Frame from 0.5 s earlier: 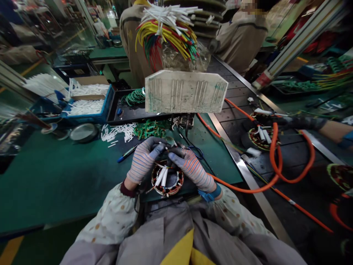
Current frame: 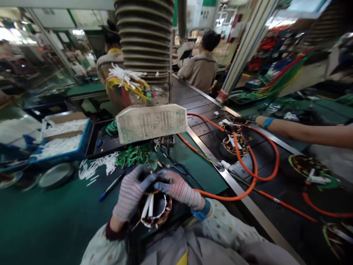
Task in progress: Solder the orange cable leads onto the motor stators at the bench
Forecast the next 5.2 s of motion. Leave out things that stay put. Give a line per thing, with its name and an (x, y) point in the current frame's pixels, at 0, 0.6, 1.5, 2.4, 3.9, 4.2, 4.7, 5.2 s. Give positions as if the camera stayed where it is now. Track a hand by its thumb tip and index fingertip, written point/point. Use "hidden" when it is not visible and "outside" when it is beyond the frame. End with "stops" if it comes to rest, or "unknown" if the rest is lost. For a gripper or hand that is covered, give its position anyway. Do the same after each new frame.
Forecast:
motor stator with orange cable: (155, 208) (155, 208) (154, 204) (154, 203) (152, 200) stops
black corded soldering iron: (166, 147) (166, 147) (166, 147) (166, 147) (181, 142) (160, 168) (159, 165) (167, 161)
left hand: (156, 173)/(151, 176) (158, 177)/(153, 177) (154, 185)/(156, 183) (156, 174)/(155, 172) (153, 172)/(147, 175) (154, 173)/(149, 177) stops
right hand: (152, 189)/(149, 185) (148, 191)/(148, 188) (156, 186)/(158, 185) (167, 169)/(167, 166) (173, 134)/(172, 136) (149, 175)/(150, 172) (151, 168)/(150, 167) (161, 161)/(159, 162)

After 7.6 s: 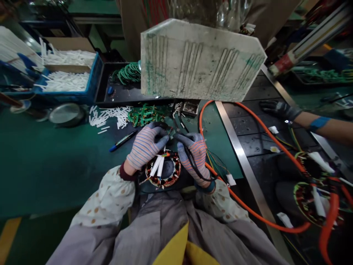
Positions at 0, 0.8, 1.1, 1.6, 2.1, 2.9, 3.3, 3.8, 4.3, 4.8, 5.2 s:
black corded soldering iron: (183, 142) (191, 163) (192, 164) (191, 163) (191, 154) (182, 145) (191, 164) (191, 164) (191, 150) (180, 141) (190, 160)
right hand: (179, 143)/(173, 135) (189, 163)/(185, 163) (188, 166)/(183, 164) (187, 164)/(182, 162) (188, 156)/(182, 152) (176, 143)/(171, 135) (187, 165)/(181, 161) (185, 164)/(180, 161) (188, 150)/(180, 146) (178, 142)/(172, 137) (184, 161)/(178, 159)

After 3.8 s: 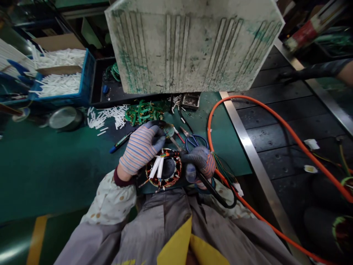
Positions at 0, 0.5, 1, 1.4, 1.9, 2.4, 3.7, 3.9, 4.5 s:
black corded soldering iron: (191, 164) (191, 149) (179, 139) (190, 161) (191, 149) (178, 135) (190, 160) stops
right hand: (186, 165)/(180, 161) (188, 150)/(180, 146) (177, 141)/(171, 136) (184, 162)/(178, 159) (187, 148)/(179, 146) (175, 137)/(168, 129) (185, 160)/(180, 156) stops

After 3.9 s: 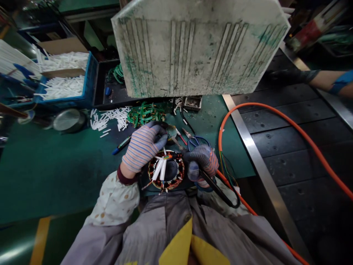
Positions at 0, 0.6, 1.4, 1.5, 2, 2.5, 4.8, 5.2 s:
black corded soldering iron: (194, 162) (195, 162) (193, 160) (193, 160) (197, 155) hidden (186, 120) (197, 108)
left hand: (165, 136)/(164, 135) (164, 135)/(164, 134) (163, 134)/(161, 135) (162, 134)/(161, 134) (160, 131)/(157, 132) (164, 129)/(159, 129) (162, 141)/(158, 137) (141, 135)/(146, 131)
right hand: (189, 162)/(183, 160) (189, 161)/(183, 158) (189, 159)/(183, 158) (189, 158)/(183, 157) (193, 153)/(186, 151) unknown

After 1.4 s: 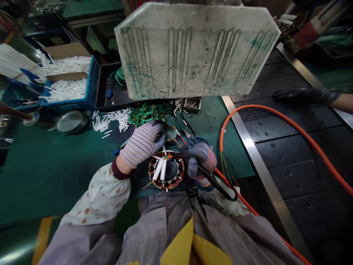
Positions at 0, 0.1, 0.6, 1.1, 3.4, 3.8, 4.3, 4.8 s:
black corded soldering iron: (193, 160) (192, 160) (197, 155) hidden (186, 121) (196, 109) (196, 109) hidden
left hand: (163, 135)/(161, 135) (163, 134)/(161, 135) (160, 131)/(157, 133) (164, 130)/(159, 130) (162, 141)/(158, 137) (142, 135)/(147, 132) (142, 162)/(148, 155) (117, 140)/(118, 136)

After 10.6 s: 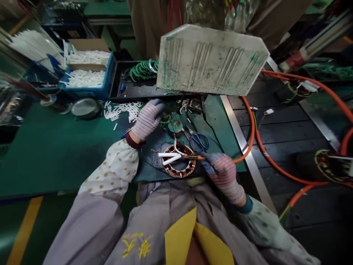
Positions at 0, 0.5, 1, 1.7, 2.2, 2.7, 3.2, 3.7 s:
motor stator with orange cable: (179, 160) (179, 159) (180, 160) (180, 160) (180, 160) (181, 160) (175, 157) (175, 151)
left hand: (163, 112)/(168, 110) (175, 131)/(178, 127) (172, 148)/(173, 150) (174, 129)/(171, 127) (177, 131)/(174, 130) (181, 135)/(175, 135) (172, 149)/(175, 146) (168, 129)/(171, 122)
right hand: (203, 160)/(199, 155) (210, 161)/(207, 156) (195, 150)/(189, 144) (177, 139)/(178, 141) (178, 139)/(179, 143) (177, 143)/(175, 146) (182, 166)/(177, 147) (181, 128)/(183, 127)

